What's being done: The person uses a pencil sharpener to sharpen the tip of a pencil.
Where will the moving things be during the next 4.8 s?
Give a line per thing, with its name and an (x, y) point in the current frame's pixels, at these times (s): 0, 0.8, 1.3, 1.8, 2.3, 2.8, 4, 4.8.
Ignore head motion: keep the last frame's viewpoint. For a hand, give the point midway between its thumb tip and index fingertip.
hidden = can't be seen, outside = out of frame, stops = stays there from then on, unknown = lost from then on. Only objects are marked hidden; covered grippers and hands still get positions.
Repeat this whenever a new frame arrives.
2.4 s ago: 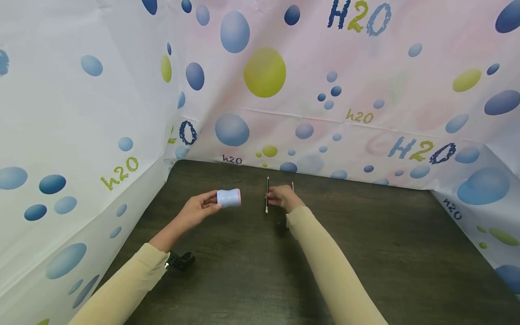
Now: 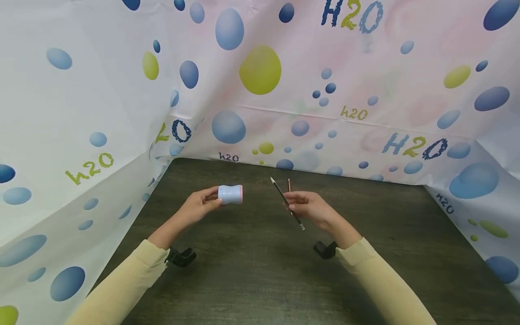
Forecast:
light blue pencil sharpener with pink end: (231, 194) (242, 197) (247, 200) (254, 205) (254, 206) (258, 209) (262, 204) (262, 211)
black striped pencil: (288, 204) (284, 208) (281, 209) (283, 209) (282, 208) (286, 211) (291, 208) (290, 218)
left hand: (221, 194) (233, 196) (237, 199) (244, 203) (243, 204) (248, 205) (250, 204) (254, 210)
right hand: (287, 201) (288, 210) (286, 212) (283, 210) (281, 209) (287, 213) (292, 208) (288, 217)

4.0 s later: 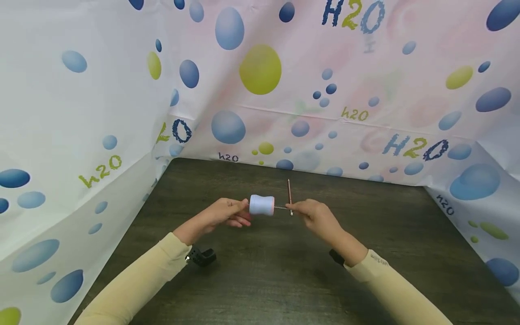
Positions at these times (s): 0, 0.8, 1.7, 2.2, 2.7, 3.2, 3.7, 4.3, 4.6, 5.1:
black striped pencil: (290, 209) (290, 219) (288, 211) (291, 221) (288, 208) (287, 217) (290, 213) (287, 205) (289, 208) (293, 217)

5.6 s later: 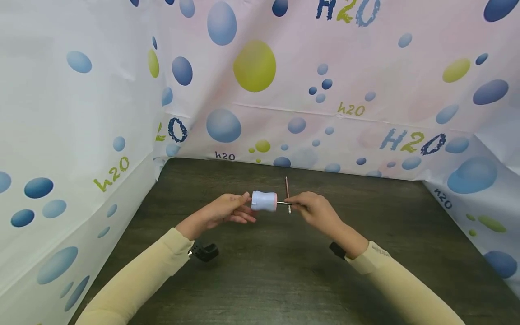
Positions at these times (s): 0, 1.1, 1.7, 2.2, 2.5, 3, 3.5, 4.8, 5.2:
light blue pencil sharpener with pink end: (264, 200) (265, 208) (261, 202) (262, 204) (264, 207) (258, 204) (261, 208) (262, 207) (264, 213)
black striped pencil: (292, 204) (292, 213) (289, 204) (289, 211) (291, 212) (287, 207) (288, 211) (289, 210) (292, 224)
right hand: (289, 205) (287, 213) (288, 204) (282, 211) (285, 213) (287, 208) (286, 212) (290, 211) (286, 220)

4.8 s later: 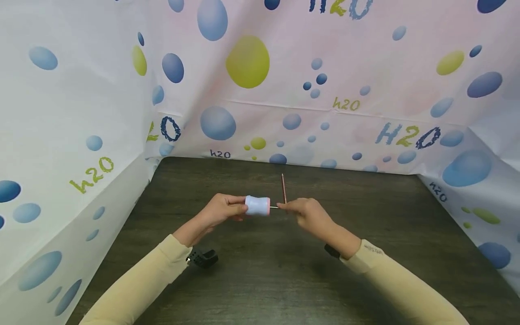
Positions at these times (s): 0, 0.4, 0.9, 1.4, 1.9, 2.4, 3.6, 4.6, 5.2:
black striped pencil: (285, 208) (288, 222) (286, 202) (287, 208) (284, 216) (285, 205) (285, 207) (288, 219) (284, 207)
left hand: (249, 204) (251, 207) (246, 198) (249, 205) (248, 207) (245, 202) (243, 193) (251, 210) (243, 200)
right hand: (286, 209) (282, 218) (284, 204) (285, 209) (280, 216) (284, 205) (281, 209) (282, 219) (283, 209)

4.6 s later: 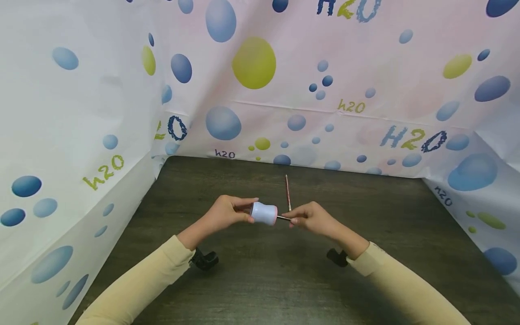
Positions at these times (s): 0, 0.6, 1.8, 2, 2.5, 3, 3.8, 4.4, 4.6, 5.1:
black striped pencil: (292, 220) (288, 207) (289, 213) stops
left hand: (255, 210) (248, 200) (248, 195) (246, 201) (250, 203) (254, 200) (252, 207) (255, 209) (248, 197) (253, 212)
right hand: (286, 220) (287, 209) (284, 214) (285, 212) (282, 216) (283, 215) (285, 213) (284, 217) (284, 215) (287, 212)

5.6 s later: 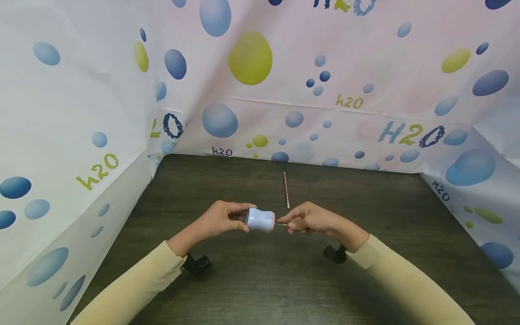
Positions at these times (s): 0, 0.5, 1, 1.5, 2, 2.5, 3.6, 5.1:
light blue pencil sharpener with pink end: (261, 219) (261, 210) (258, 211) (261, 216) (260, 205) (261, 209) (258, 212) (261, 209)
black striped pencil: (289, 225) (289, 214) (286, 212) (289, 220) (288, 210) stops
left hand: (252, 218) (245, 202) (249, 211) (253, 215) (249, 199) (249, 209) stops
right hand: (283, 223) (284, 215) (285, 213) (283, 220) (285, 211) stops

